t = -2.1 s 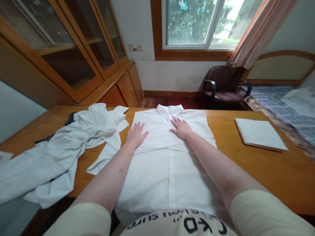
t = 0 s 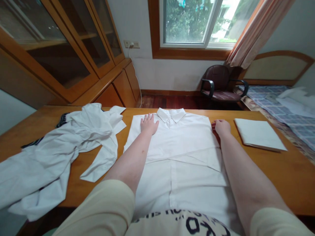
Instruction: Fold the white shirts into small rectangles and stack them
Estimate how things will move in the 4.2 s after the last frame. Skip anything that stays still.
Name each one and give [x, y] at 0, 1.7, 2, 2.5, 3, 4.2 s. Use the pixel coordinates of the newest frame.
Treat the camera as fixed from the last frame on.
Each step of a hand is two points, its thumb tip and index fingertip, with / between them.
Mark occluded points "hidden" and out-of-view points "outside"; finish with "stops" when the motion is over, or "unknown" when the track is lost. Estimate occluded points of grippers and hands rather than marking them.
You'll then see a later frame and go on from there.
right hand: [214, 119]/[212, 121] [215, 140]/[220, 143] [213, 144]/[220, 145] [207, 131]/[209, 126] [197, 135]/[200, 126] [209, 121]/[209, 121]

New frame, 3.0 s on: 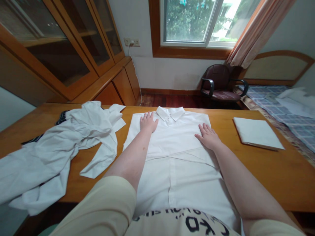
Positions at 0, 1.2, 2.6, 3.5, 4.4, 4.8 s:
left hand: [157, 119]/[152, 113] [221, 160]/[218, 146] [205, 157]/[206, 148] [158, 134]/[156, 126] [151, 129]/[149, 123] [134, 128]/[130, 125]
right hand: [196, 134]/[199, 125] [208, 120]/[208, 120] [212, 115]/[212, 114] [208, 129]/[215, 124] [208, 121]/[211, 118] [211, 125]/[212, 128]

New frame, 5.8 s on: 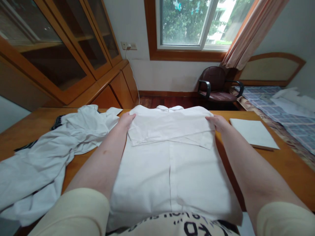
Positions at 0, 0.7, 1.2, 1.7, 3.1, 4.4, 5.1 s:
white collared shirt: [172, 156] [175, 164] [174, 157] [175, 161] [175, 163] [175, 159] [174, 151]
right hand: [205, 118]/[205, 117] [217, 139]/[216, 136] [212, 131]/[210, 130] [222, 137]/[222, 136] [224, 162]/[222, 162] [211, 134]/[213, 136] [209, 128]/[211, 127]

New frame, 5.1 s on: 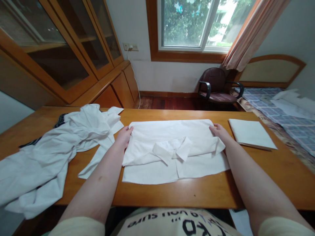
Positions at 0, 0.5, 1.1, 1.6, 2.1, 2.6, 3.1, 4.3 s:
left hand: [134, 127]/[133, 128] [136, 130]/[135, 130] [134, 128]/[135, 128] [135, 130]/[135, 130] [134, 128]/[134, 127] [134, 128]/[129, 123] [145, 135]/[144, 125] [162, 153]/[164, 146]
right hand: [209, 127]/[210, 126] [210, 135]/[213, 137] [211, 131]/[209, 132] [212, 127]/[212, 129] [209, 126]/[208, 127] [209, 126]/[210, 128] [207, 130]/[206, 126] [215, 153]/[212, 151]

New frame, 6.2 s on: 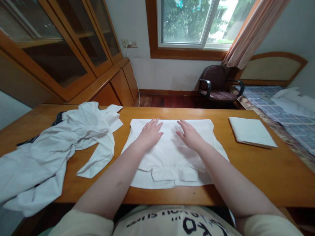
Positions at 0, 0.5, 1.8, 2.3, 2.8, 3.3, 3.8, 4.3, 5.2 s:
white collared shirt: [174, 151] [174, 151] [173, 149] [174, 143] stops
left hand: [161, 134]/[161, 125] [157, 128]/[154, 121] [148, 140]/[143, 130] [139, 125]/[139, 122] [131, 124]/[131, 121] [137, 128]/[135, 126] [137, 128]/[136, 125] [139, 125]/[139, 126] [139, 130]/[139, 127]
right hand: [177, 132]/[178, 123] [182, 128]/[184, 121] [196, 138]/[200, 128] [205, 126]/[206, 123] [214, 124]/[215, 121] [208, 129]/[210, 131] [210, 127]/[210, 126] stops

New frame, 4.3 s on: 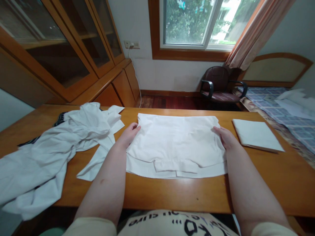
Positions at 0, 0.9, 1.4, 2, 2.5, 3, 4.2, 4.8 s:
left hand: [141, 127]/[140, 127] [140, 132]/[140, 128] [138, 130]/[135, 126] [132, 127]/[134, 125] [131, 130]/[133, 127] [135, 127]/[131, 130] [134, 130]/[131, 135] [136, 132]/[137, 134]
right hand: [212, 129]/[209, 127] [211, 130]/[211, 129] [217, 129]/[219, 127] [231, 131]/[225, 129] [217, 134]/[220, 133] [214, 131]/[217, 136] [214, 136]/[215, 141] [216, 140]/[216, 141]

